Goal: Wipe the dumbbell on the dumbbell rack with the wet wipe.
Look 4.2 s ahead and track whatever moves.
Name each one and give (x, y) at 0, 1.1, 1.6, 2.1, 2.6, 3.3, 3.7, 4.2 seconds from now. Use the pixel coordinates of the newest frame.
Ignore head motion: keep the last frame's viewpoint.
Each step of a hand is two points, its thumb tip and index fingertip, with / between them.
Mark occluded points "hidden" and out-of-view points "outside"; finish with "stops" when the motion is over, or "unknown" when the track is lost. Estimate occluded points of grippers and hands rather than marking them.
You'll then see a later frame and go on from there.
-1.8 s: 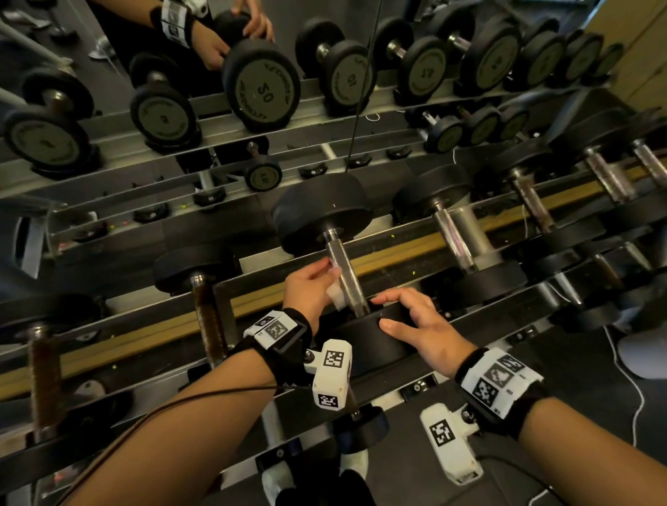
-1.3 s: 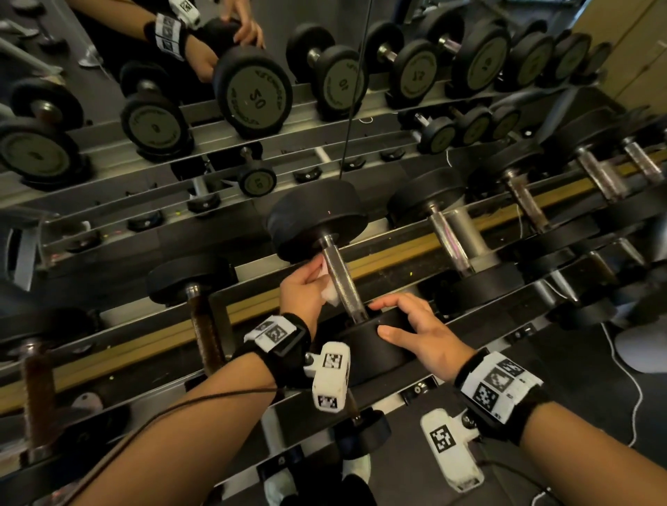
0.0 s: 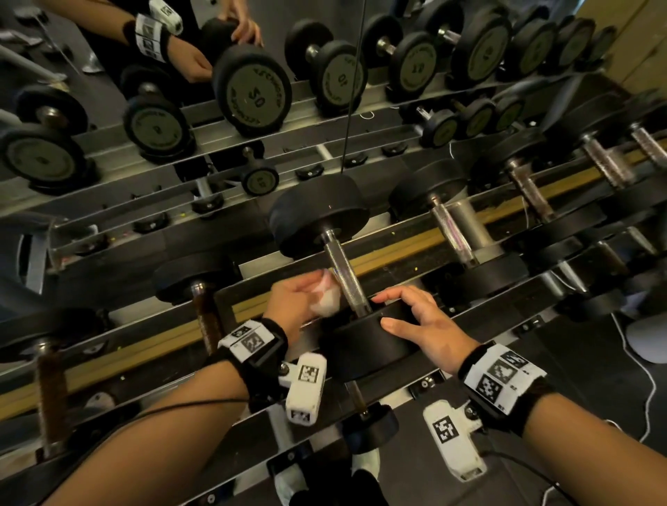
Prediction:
white wet wipe: (327, 297) (338, 299) (340, 285) (386, 260) (392, 254) (368, 267) (357, 256) (375, 291)
left hand: (331, 295)/(327, 274) (341, 303)/(339, 279) (331, 303)/(335, 255) (377, 263)/(382, 224) (364, 285)/(345, 259) (380, 308)/(362, 296) (381, 309)/(369, 297) (390, 308)/(371, 299)
right hand: (382, 325)/(375, 302) (382, 324)/(375, 302) (379, 324)/(377, 297) (397, 239)/(382, 247) (390, 243)/(394, 239) (364, 261)/(358, 260) (350, 244)/(351, 247) (369, 287)/(372, 283)

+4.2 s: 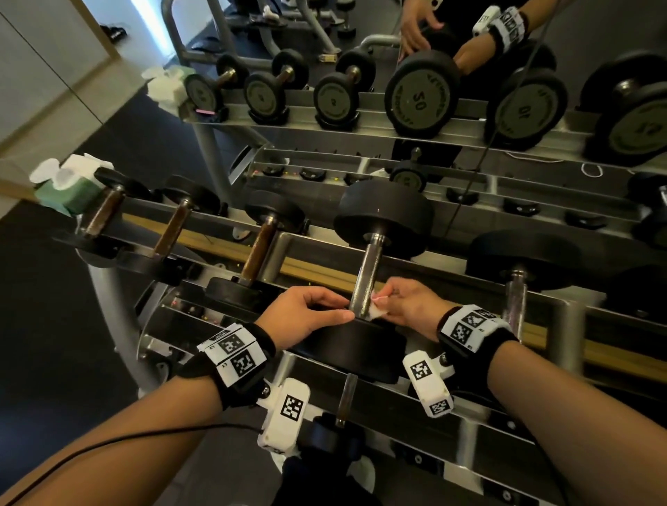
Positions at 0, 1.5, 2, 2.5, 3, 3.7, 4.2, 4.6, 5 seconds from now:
white wet wipe: (376, 309) (377, 272) (396, 266) (363, 300) (372, 284) (358, 297) (376, 290) (417, 316) (538, 335)
left hand: (350, 318)/(352, 305) (350, 316)/(350, 314) (349, 316)/(349, 316) (350, 320)/(351, 315) (347, 320)/(350, 316) (347, 320)/(349, 315) (348, 320)/(350, 317) (350, 321)/(355, 315) (465, 343)/(478, 329)
right hand: (375, 302)/(377, 300) (377, 274)/(380, 274) (399, 271)/(402, 272) (374, 318)/(376, 314) (373, 309)/(376, 307) (373, 303)/(375, 299) (377, 312)/(377, 310) (423, 311)/(422, 311) (544, 312)/(546, 315)

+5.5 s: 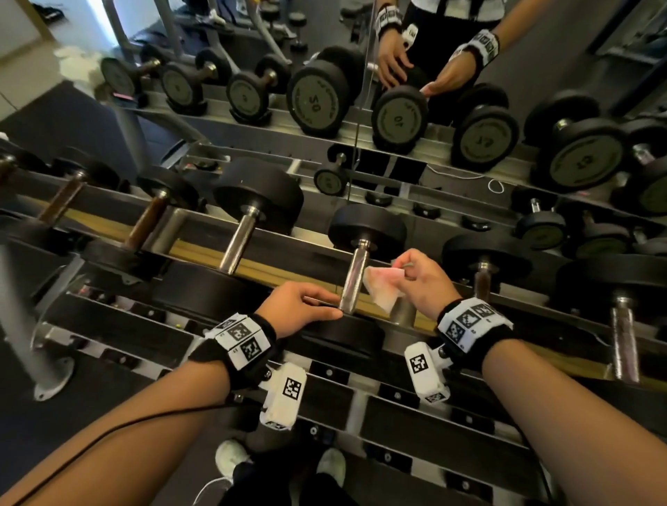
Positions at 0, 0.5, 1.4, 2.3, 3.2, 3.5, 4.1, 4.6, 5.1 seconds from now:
white wet wipe: (384, 286) (368, 264) (364, 288) (358, 263) (354, 263) (355, 277) (376, 282) (376, 293) (371, 275)
right hand: (390, 276)/(392, 274) (371, 269)/(361, 259) (363, 287)/(351, 289) (369, 285)/(346, 276) (376, 288)/(353, 270) (368, 300)/(351, 294) (374, 273)/(364, 273) (374, 288)/(372, 292) (367, 278)/(363, 280)

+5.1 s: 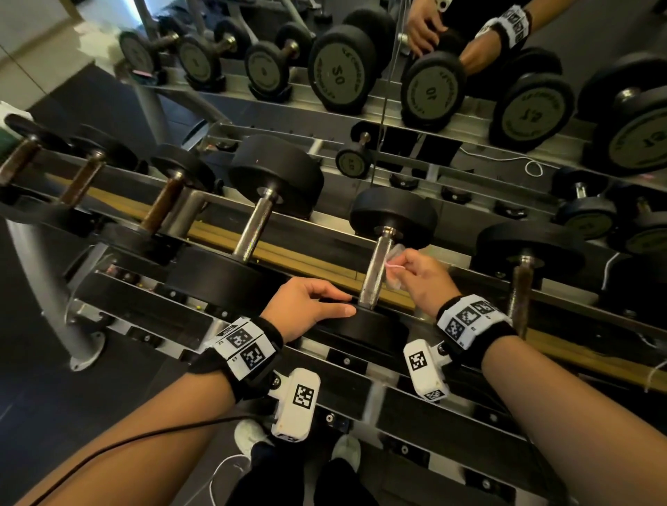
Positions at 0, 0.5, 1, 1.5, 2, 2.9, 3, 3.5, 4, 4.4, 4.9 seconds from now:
white wet wipe: (394, 266) (404, 259) (386, 292) (389, 287) (396, 260) (389, 285) (382, 298) (390, 258) (388, 252) (381, 300) (362, 276)
left hand: (354, 312)/(353, 298) (353, 312)/(354, 298) (352, 312)/(353, 298) (353, 312)/(353, 299) (352, 313)/(353, 299) (352, 312)/(354, 299) (353, 313)/(354, 300) (352, 312)/(354, 299) (353, 314)/(355, 301) (350, 311)/(353, 301) (346, 286)/(361, 248)
right hand: (390, 269)/(385, 271) (404, 254)/(402, 247) (383, 304)/(372, 297) (385, 300)/(370, 288) (394, 255)/(387, 250) (383, 296)/(382, 279) (384, 308)/(373, 299) (387, 272)/(376, 260) (387, 268)/(373, 259) (382, 306)/(371, 305) (375, 265)/(370, 263)

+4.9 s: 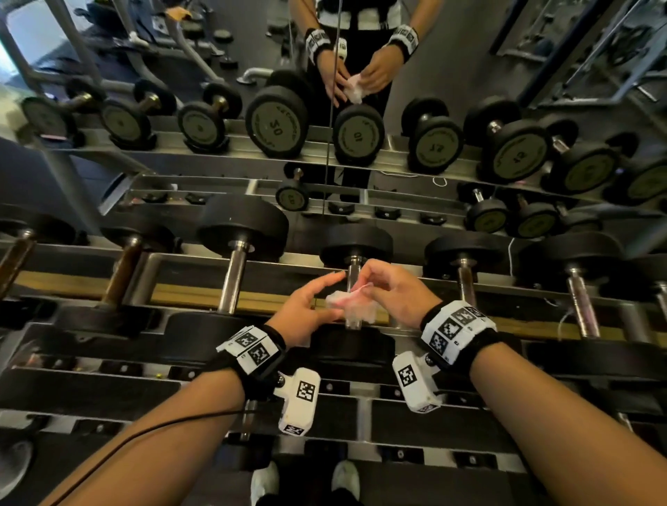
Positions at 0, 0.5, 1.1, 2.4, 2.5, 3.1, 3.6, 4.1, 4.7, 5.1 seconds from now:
white wet wipe: (352, 304) (338, 303) (336, 291) (331, 296) (336, 277) (346, 314) (341, 296) (335, 316) (335, 313) (341, 304)
left hand: (341, 316)/(344, 280) (326, 288)/(324, 292) (332, 282)/(341, 269) (338, 283)/(345, 283) (338, 273)/(348, 269) (339, 322)/(353, 321) (348, 282)/(353, 274) (343, 307)/(340, 298) (338, 304)/(341, 290) (347, 295)/(345, 284)
right hand: (361, 292)/(358, 291) (367, 305)/(368, 296) (372, 349)/(368, 327) stops

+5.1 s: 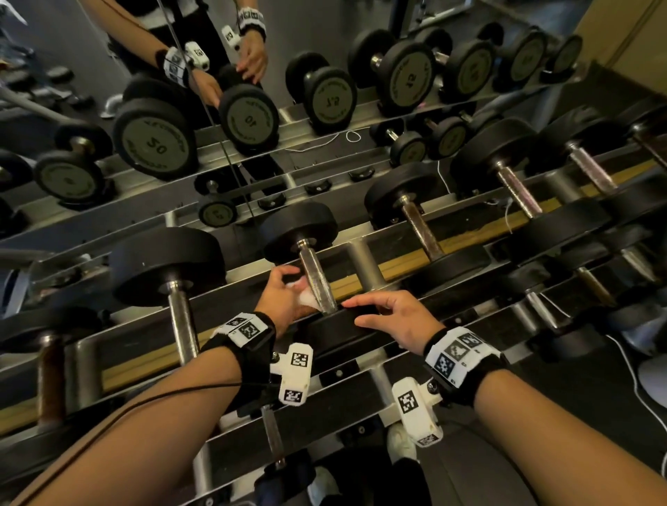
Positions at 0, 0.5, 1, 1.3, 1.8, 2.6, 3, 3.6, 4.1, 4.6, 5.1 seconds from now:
white wet wipe: (307, 294) (308, 296) (299, 267) (311, 297) (311, 270) (309, 308) (354, 279) (405, 242) (400, 219) (407, 228) (402, 225)
left hand: (309, 282)/(302, 273) (306, 286)/(299, 267) (302, 278)/(304, 256) (314, 304)/(327, 289) (309, 287)/(324, 261) (306, 312)/(321, 291) (341, 268)/(348, 249) (403, 230)/(415, 226) (391, 206)/(396, 202) (413, 231)/(415, 221) (404, 214)/(406, 212)
right hand: (357, 321)/(345, 302) (357, 322)/(346, 303) (358, 321)/(347, 302) (357, 321)/(345, 303) (356, 322)/(345, 303) (357, 322)/(344, 308) (421, 276)/(405, 265) (476, 260)/(461, 244) stops

